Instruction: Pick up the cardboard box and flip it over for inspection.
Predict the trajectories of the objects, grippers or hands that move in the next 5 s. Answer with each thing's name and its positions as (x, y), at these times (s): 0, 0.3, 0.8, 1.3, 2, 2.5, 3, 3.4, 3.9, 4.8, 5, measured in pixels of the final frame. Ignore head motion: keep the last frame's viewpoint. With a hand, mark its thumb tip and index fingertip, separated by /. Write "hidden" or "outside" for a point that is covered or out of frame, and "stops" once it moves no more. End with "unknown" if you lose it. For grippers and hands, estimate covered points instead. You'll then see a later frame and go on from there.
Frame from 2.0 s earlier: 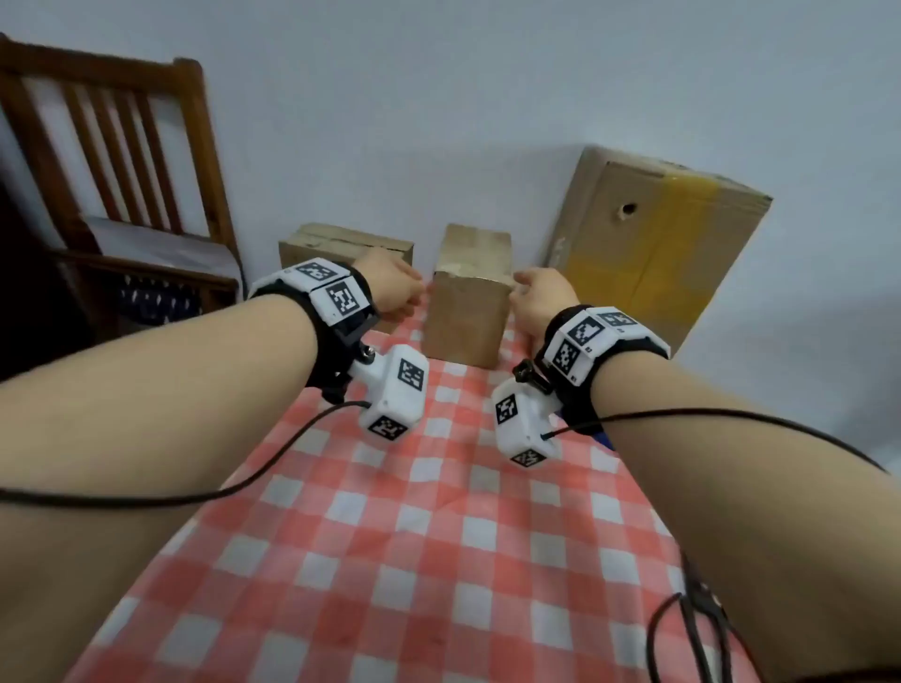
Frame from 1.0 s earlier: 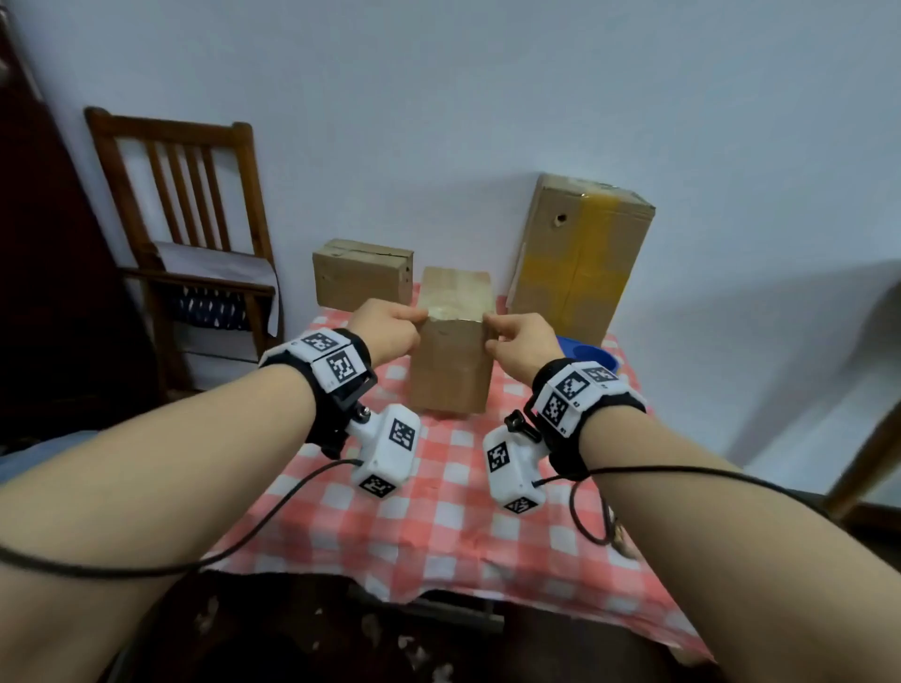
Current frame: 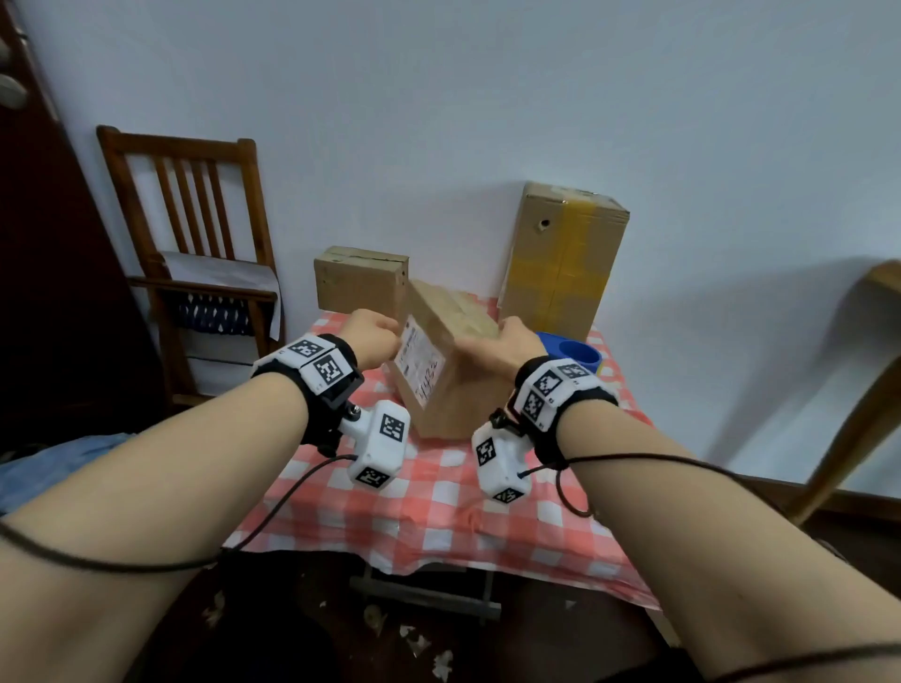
small cardboard box with white shipping label: (445, 362) (427, 347) (420, 343) (455, 366) (458, 364) (449, 385) (449, 403) (455, 402) (441, 399) stops
left hand: (396, 347)/(402, 333) (407, 345)/(397, 346) (411, 317)/(348, 307) (415, 318)/(420, 319) (448, 340)/(428, 337) (459, 416)/(460, 299) (435, 420)/(473, 327) (436, 426)/(481, 336) (436, 422)/(472, 329) stops
right hand: (450, 338)/(496, 331) (480, 346)/(493, 356) (478, 408)/(473, 339) (498, 305)/(490, 342) (486, 345)/(493, 314) (455, 358)/(464, 325) (475, 402)/(499, 350) (473, 397)/(493, 357) (470, 378)/(481, 343) (477, 376)/(470, 338) (469, 383)/(468, 338)

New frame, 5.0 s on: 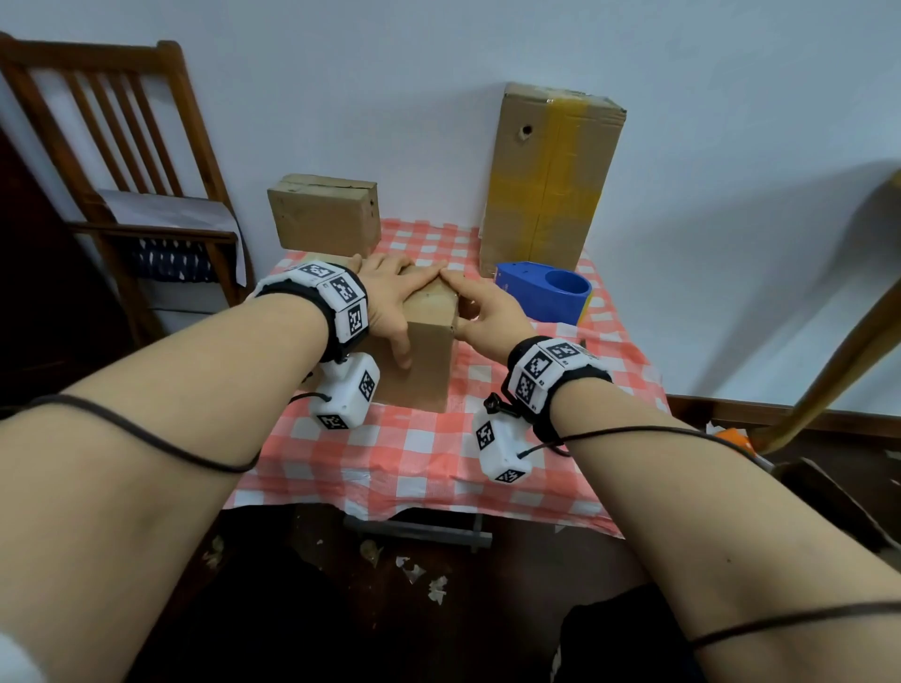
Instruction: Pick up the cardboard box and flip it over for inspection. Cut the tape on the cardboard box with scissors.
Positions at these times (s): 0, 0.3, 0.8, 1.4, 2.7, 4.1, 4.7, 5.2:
small cardboard box with white shipping label: (410, 344) (411, 340) (416, 326) (414, 312) (399, 304) (403, 293) stops
large metal scissors: (576, 441) (576, 441) (576, 441) (576, 441) (567, 364) (516, 349) (501, 363) (503, 363)
left hand: (407, 366)/(438, 257) (409, 364)/(441, 259) (458, 336)/(450, 240) (415, 342)/(460, 233) (421, 350)/(429, 236) (419, 336)/(432, 223) (422, 331)/(433, 221) (426, 325)/(432, 221)
right hand: (440, 320)/(438, 270) (451, 323)/(472, 273) (511, 330)/(492, 331) (489, 325)/(465, 309) (563, 401)/(580, 394) (510, 373)/(515, 375) (491, 391)/(500, 397) (491, 396)/(505, 394)

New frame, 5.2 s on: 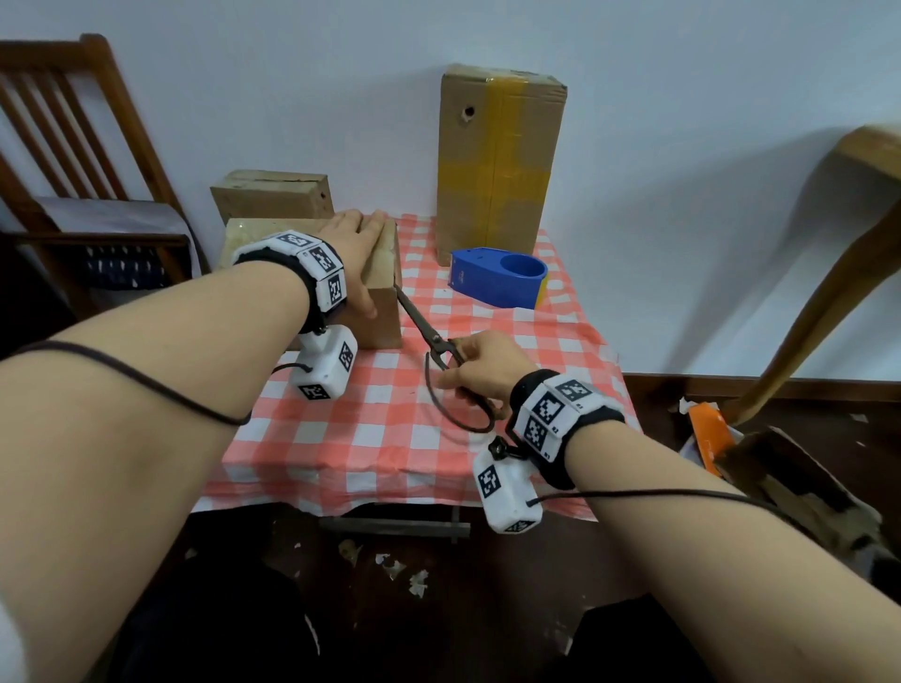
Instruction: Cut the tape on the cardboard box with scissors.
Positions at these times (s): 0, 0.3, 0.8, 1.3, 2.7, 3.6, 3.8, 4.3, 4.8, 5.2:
small cardboard box with white shipping label: (348, 283) (348, 283) (348, 284) (346, 283) (341, 284) (361, 343) (356, 342) (369, 283) (369, 268) (360, 260)
large metal scissors: (442, 349) (459, 322) (421, 353) (439, 337) (454, 321) (473, 371) (471, 367) (483, 322) (464, 301) (465, 285)
left hand: (373, 316)/(373, 209) (372, 318)/(373, 209) (372, 317)/(374, 209) (374, 315)/(373, 212) (373, 330)/(370, 202) (371, 368)/(366, 258) (394, 371)/(370, 250) (405, 325)/(387, 168) (389, 254)/(379, 181) (393, 263)/(356, 167)
right hand: (439, 384)/(452, 381) (466, 341)/(473, 345) (401, 387)/(426, 391) (446, 370)/(451, 354) (466, 348)/(457, 323) (505, 388)/(481, 372) (500, 387)/(479, 364) (495, 354)/(488, 323) (492, 318)/(472, 294) (474, 310)/(489, 308)

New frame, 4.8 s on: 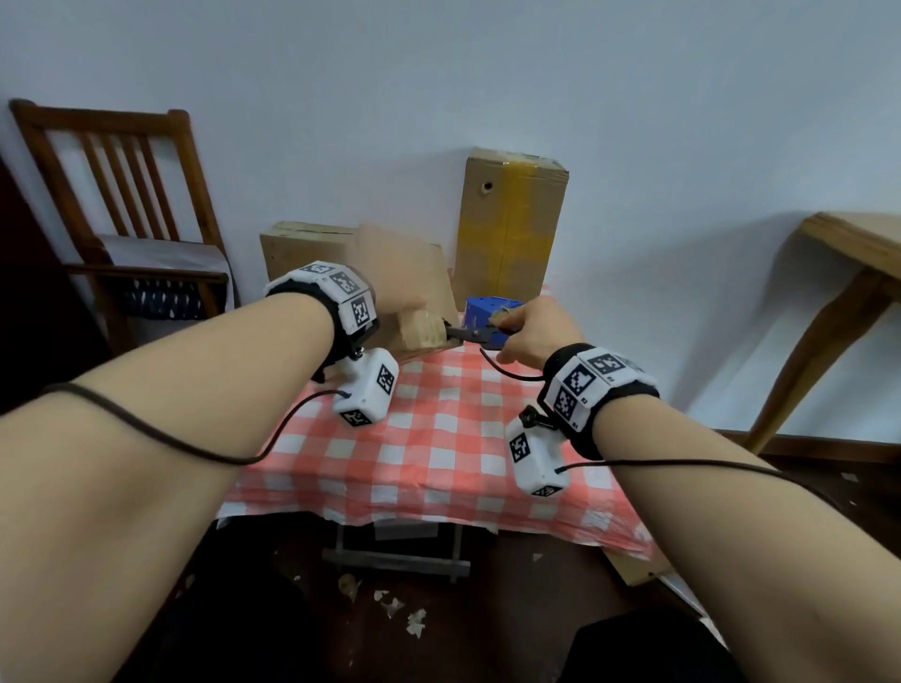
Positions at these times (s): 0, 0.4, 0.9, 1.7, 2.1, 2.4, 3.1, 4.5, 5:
small cardboard box with white shipping label: (405, 307) (398, 300) (365, 294) (362, 290) (358, 290) (357, 290) (361, 294) (360, 292) (372, 293)
large metal scissors: (483, 338) (486, 324) (453, 331) (442, 320) (440, 321) (447, 324) (463, 316) (469, 313) (450, 308)
left hand: (424, 296)/(418, 239) (426, 304)/(400, 227) (383, 295)/(357, 221) (384, 292)/(344, 220) (375, 287)/(335, 217) (383, 293)/(342, 219) (384, 297)/(352, 218) (379, 287)/(335, 220) (411, 282)/(345, 231)
right hand: (506, 353)/(489, 333) (492, 345)/(504, 344) (457, 355)/(461, 348) (439, 344)/(453, 347) (438, 343)/(447, 337) (448, 348)/(457, 329) (487, 343)/(481, 332) (489, 336)/(492, 332) (453, 324)/(471, 315)

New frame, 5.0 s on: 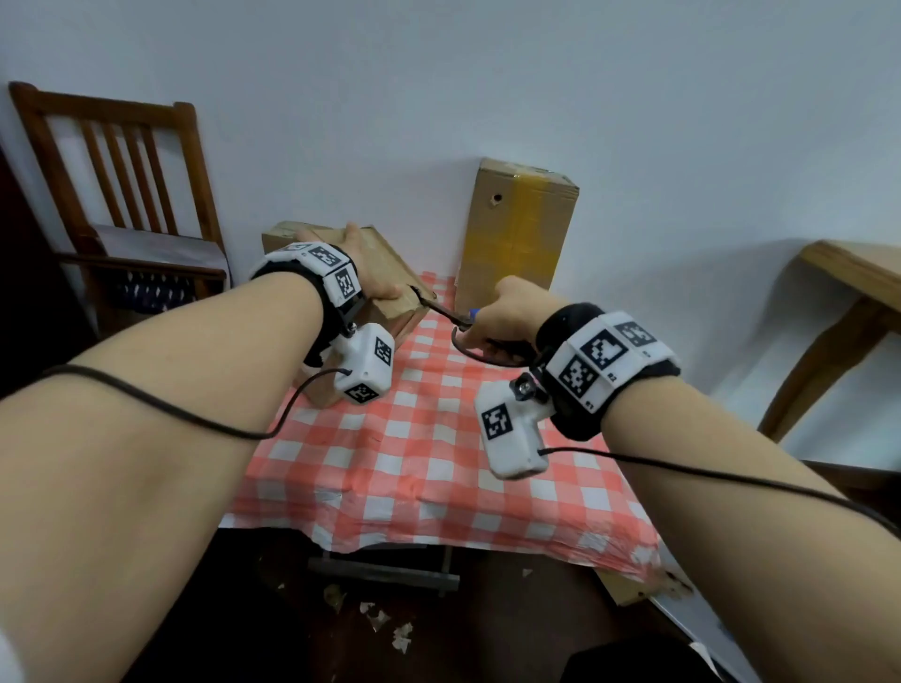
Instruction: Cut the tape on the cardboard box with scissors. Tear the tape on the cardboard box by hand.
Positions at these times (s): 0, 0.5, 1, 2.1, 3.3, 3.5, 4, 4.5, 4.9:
large metal scissors: (460, 323) (464, 321) (472, 305) (481, 325) (492, 349) (479, 376) (441, 391) stops
left hand: (419, 293)/(352, 236) (398, 283)/(336, 262) (409, 298)/(361, 230) (400, 303)/(366, 224) (390, 295)/(346, 223) (394, 311)/(360, 223) (394, 341)/(381, 233) (401, 351)/(396, 238) (389, 351)/(388, 235)
right hand: (462, 340)/(481, 331) (471, 343)/(489, 354) (493, 315)/(513, 309) (497, 346)/(510, 348) (493, 380)/(500, 379) (493, 397)/(493, 396) (465, 349)/(463, 359) (408, 322)/(402, 341) (404, 321)/(401, 332)

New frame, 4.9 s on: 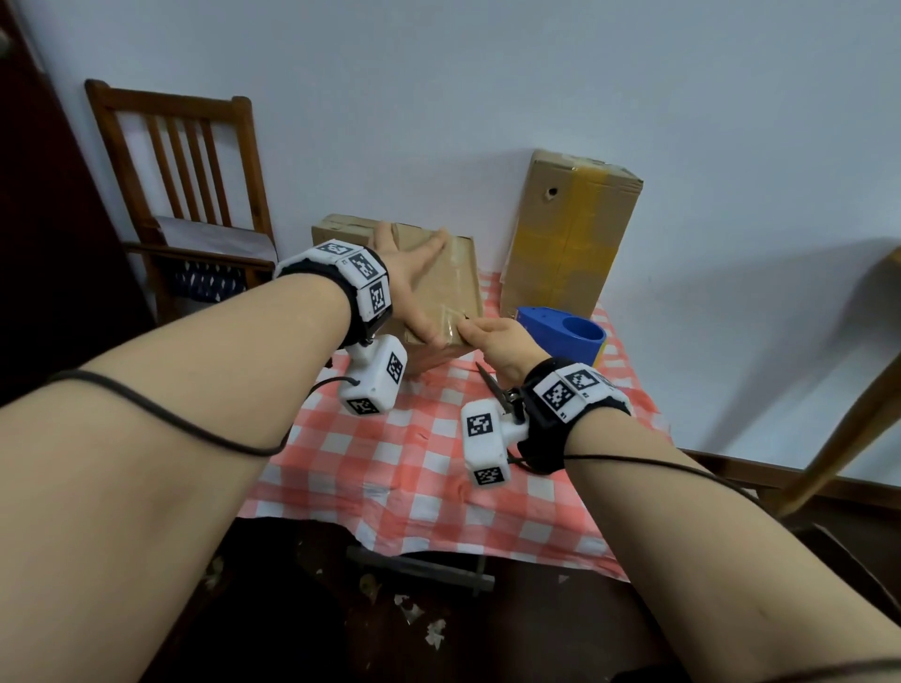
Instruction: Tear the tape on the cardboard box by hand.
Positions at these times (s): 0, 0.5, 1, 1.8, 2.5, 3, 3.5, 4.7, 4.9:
right hand: (458, 320)/(452, 330) (447, 328)/(450, 330) (441, 327)/(455, 333) (441, 320)/(456, 321) (445, 316)/(436, 325) (442, 312)/(473, 298) (447, 312)/(441, 326) (443, 321)/(451, 333) (445, 315)/(465, 316)

